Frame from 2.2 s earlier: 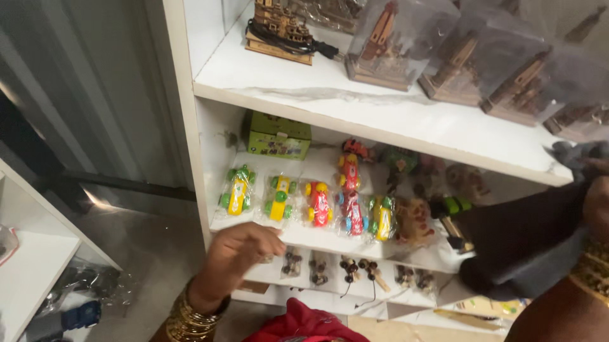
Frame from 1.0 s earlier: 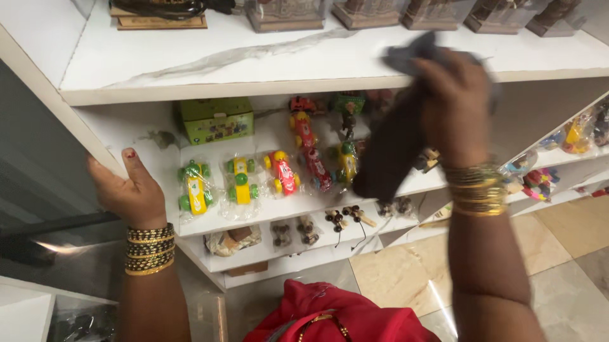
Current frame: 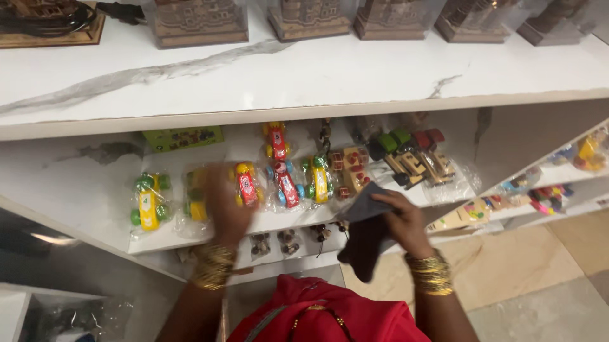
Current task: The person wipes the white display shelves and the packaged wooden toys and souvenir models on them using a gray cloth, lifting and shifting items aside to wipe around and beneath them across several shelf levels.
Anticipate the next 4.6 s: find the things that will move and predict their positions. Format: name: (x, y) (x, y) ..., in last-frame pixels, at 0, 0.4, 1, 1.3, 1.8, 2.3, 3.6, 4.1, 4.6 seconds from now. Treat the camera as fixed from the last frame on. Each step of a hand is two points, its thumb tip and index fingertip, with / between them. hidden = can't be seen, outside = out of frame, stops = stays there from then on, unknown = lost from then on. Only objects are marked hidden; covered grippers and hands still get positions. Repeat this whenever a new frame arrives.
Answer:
gray cloth: (366, 228) (335, 214) (332, 224) (331, 230) (324, 229) (312, 210) (301, 231) (274, 229) (263, 227)
left hand: (254, 195)/(217, 167) (321, 204)/(313, 148) (313, 207)/(310, 153) (310, 204)/(306, 153) (314, 207)/(311, 152) (291, 213)/(278, 158) (263, 212)/(238, 162) (255, 211)/(235, 168) (253, 207)/(239, 175)
right hand: (386, 214)/(373, 196) (338, 174)/(329, 159) (319, 201)/(317, 187) (317, 186)/(313, 170) (332, 213)/(323, 206) (315, 183)/(304, 173) (306, 213)/(293, 206) (258, 191)/(248, 174) (257, 195)/(244, 176)

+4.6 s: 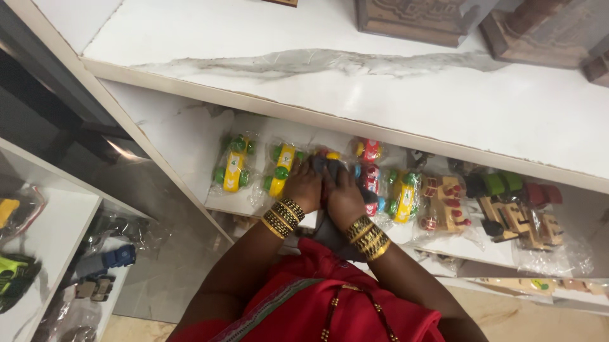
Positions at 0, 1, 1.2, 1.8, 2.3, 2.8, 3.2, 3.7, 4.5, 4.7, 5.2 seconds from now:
gray cloth: (328, 223) (306, 210) (308, 211) (309, 225) (324, 232) (341, 252) (339, 264) (332, 259) (363, 265) (381, 285) outside
left hand: (320, 197)/(318, 161) (292, 198)/(275, 168) (292, 196)/(276, 167) (296, 195)/(277, 165) (317, 237)/(318, 199) (332, 257)/(340, 256) (337, 267)/(345, 268) (330, 259)/(337, 259) (349, 275)/(353, 268) (361, 273)/(372, 257) (412, 317)/(442, 289)
right hand: (332, 190)/(327, 166) (295, 165)/(288, 146) (298, 160)/(292, 143) (327, 233)/(318, 210) (332, 247)/(329, 231) (329, 265)/(346, 233) (329, 267)/(332, 256) (323, 262)/(325, 257) (361, 279)/(363, 266) (409, 307)/(414, 298) (476, 326)/(464, 332)

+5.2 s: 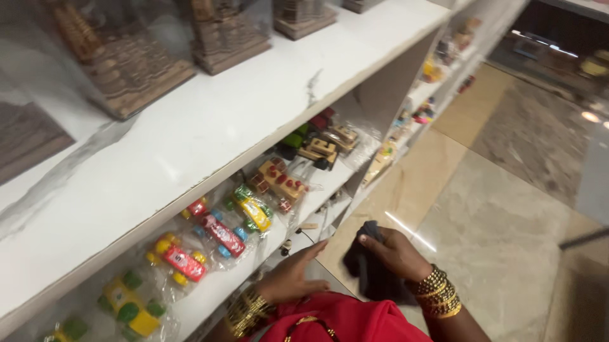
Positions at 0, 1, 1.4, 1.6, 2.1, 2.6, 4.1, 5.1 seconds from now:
gray cloth: (373, 266) (356, 187) (303, 191) (304, 191) (334, 201) (312, 211) (318, 204) (317, 207)
left hand: (329, 286)/(326, 244) (302, 187)/(264, 164) (302, 201)/(269, 177) (300, 205)/(267, 182) (300, 205)/(262, 186) (301, 204)/(264, 186) stops
right hand: (363, 239)/(365, 248) (367, 158)/(358, 146) (292, 166)/(275, 154) (298, 175)/(282, 163) (328, 175)/(314, 163) (313, 191)/(297, 180) (272, 170)/(264, 165) (281, 166)/(276, 161)

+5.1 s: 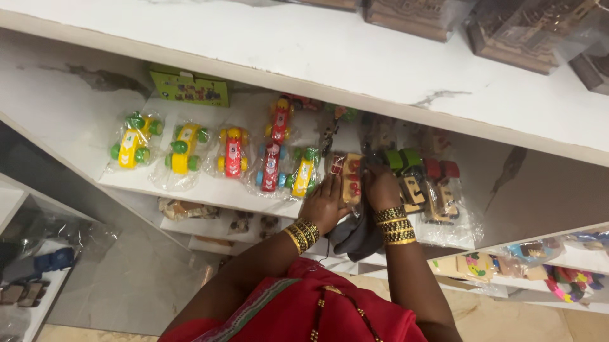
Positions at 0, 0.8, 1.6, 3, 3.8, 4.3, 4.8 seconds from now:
left hand: (350, 210)/(337, 175) (339, 134)/(328, 123) (341, 119)/(336, 110) (340, 136)/(345, 130) (352, 210)/(340, 174) (349, 209)/(338, 174) (347, 208)/(337, 176)
right hand: (365, 172)/(367, 165) (371, 205)/(371, 198) (373, 206)/(374, 199) (371, 205)/(372, 198) (377, 170)/(380, 161) (373, 198)/(374, 192) (364, 197)/(364, 190)

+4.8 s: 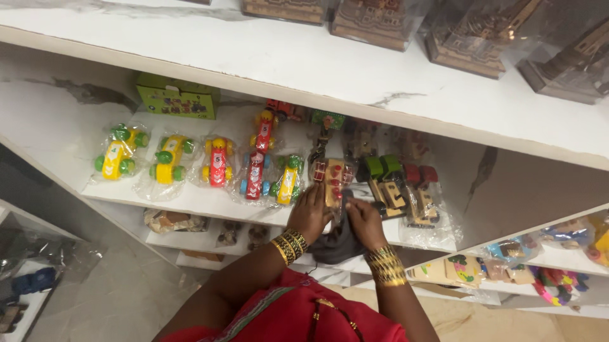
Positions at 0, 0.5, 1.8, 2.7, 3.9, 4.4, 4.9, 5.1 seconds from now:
gray cloth: (338, 237) (342, 251) (378, 280) (373, 266) (376, 254) (380, 254) (378, 241) (378, 240)
wooden toy tractor with green fenders: (385, 187) (385, 187) (375, 202) (372, 200) (369, 208) (368, 206) (373, 201) (373, 201)
left hand: (332, 215)/(321, 184) (332, 215)/(320, 182) (387, 221)/(372, 190) (370, 230)/(365, 190) (373, 231)/(364, 193) stops
right hand: (348, 203)/(348, 196) (361, 211)/(369, 206) (416, 244)/(409, 242) (384, 210)/(386, 203) (371, 174)/(370, 168) (367, 170)/(365, 168) (396, 184)/(397, 180) (399, 191)/(406, 185)

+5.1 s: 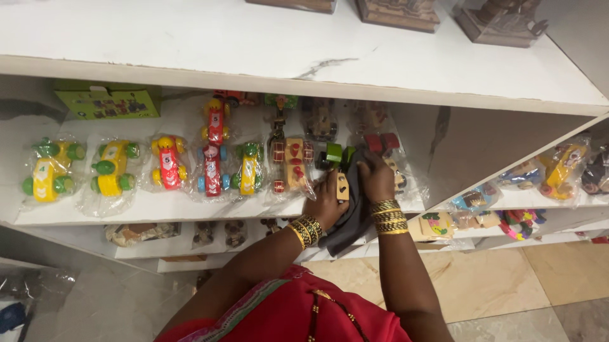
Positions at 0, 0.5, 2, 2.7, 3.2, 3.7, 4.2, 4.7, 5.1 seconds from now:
gray cloth: (350, 214) (363, 204) (341, 243) (337, 232) (343, 255) (321, 237) (331, 256) (323, 229) (325, 251)
wooden toy tractor with green fenders: (340, 176) (339, 174) (337, 174) (335, 173) (334, 177) (336, 174) (332, 180) stops
left hand: (347, 204)/(333, 168) (348, 200)/(332, 166) (345, 198)/(329, 166) (345, 198)/(328, 165) (340, 213)/(321, 170) (323, 212)/(321, 171) (331, 218)/(329, 192) (308, 197)/(299, 166) (307, 216)/(302, 187)
right hand: (363, 162)/(370, 154) (384, 150)/(389, 145) (355, 201)/(353, 192) (355, 199)/(355, 191) (362, 211)/(364, 203) (336, 213)/(336, 202) (349, 217)/(349, 206) (344, 204)/(350, 196) (347, 224)/(353, 216)

